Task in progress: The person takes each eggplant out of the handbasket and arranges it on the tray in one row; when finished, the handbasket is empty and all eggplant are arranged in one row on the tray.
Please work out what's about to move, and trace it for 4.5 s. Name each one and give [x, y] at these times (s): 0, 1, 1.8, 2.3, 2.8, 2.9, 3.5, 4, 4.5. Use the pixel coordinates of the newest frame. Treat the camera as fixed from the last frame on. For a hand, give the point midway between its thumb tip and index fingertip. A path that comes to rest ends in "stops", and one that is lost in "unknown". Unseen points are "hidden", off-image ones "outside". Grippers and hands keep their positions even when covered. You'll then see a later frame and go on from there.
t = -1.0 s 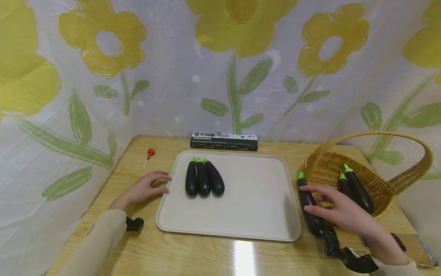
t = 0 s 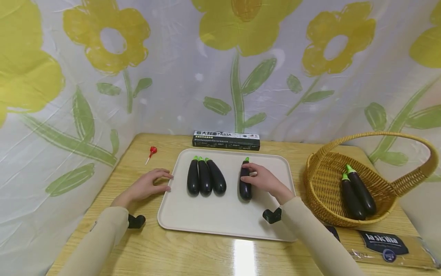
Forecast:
dark purple eggplant: [245, 180] [235, 177] stops
right hand: [237, 171] [227, 171] [224, 174] [224, 172] [225, 172] [225, 172] [236, 174] [274, 180] [336, 169]

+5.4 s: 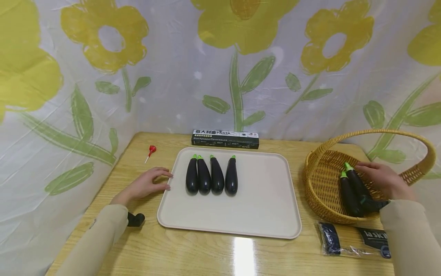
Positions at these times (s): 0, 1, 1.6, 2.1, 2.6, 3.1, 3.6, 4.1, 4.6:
dark purple eggplant: hidden [346, 190] [347, 189] [349, 189] [350, 185] [346, 180] [335, 190] [329, 204] [298, 189]

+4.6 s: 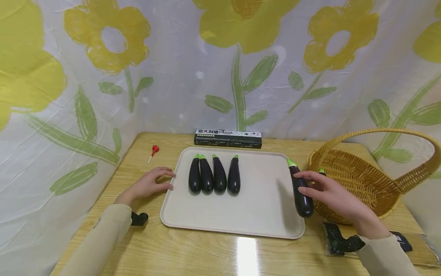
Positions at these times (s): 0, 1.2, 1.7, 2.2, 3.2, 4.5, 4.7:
dark purple eggplant: [301, 189] [252, 174] [247, 175] stops
right hand: [290, 181] [243, 169] [239, 168] [238, 169] [262, 177] [344, 159] [342, 157]

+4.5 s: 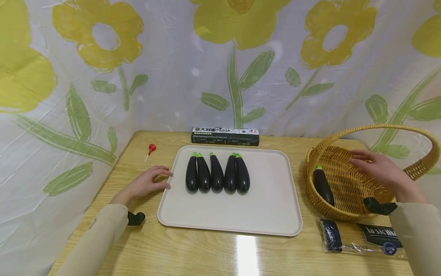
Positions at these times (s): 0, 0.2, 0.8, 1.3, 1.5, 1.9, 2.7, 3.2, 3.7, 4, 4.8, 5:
dark purple eggplant: [323, 186] [323, 186] [323, 186] [323, 186] [323, 186] [322, 187] [327, 185] [331, 185] [334, 182] [338, 182] [334, 202] [327, 201]
right hand: [341, 156] [340, 154] [331, 156] [321, 165] [317, 171] [312, 173] [315, 168] [315, 174] [318, 174] [322, 173] [319, 192] [313, 193]

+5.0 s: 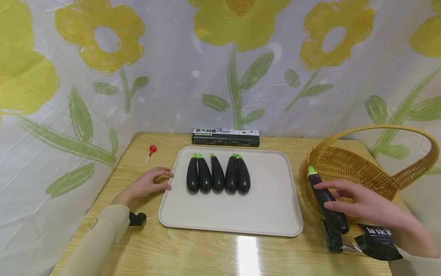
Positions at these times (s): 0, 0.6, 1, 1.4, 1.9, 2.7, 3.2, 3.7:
dark purple eggplant: [327, 201] [287, 182] [269, 181] [260, 177] [258, 175] stops
right hand: [313, 193] [276, 174] [259, 174] [250, 171] stops

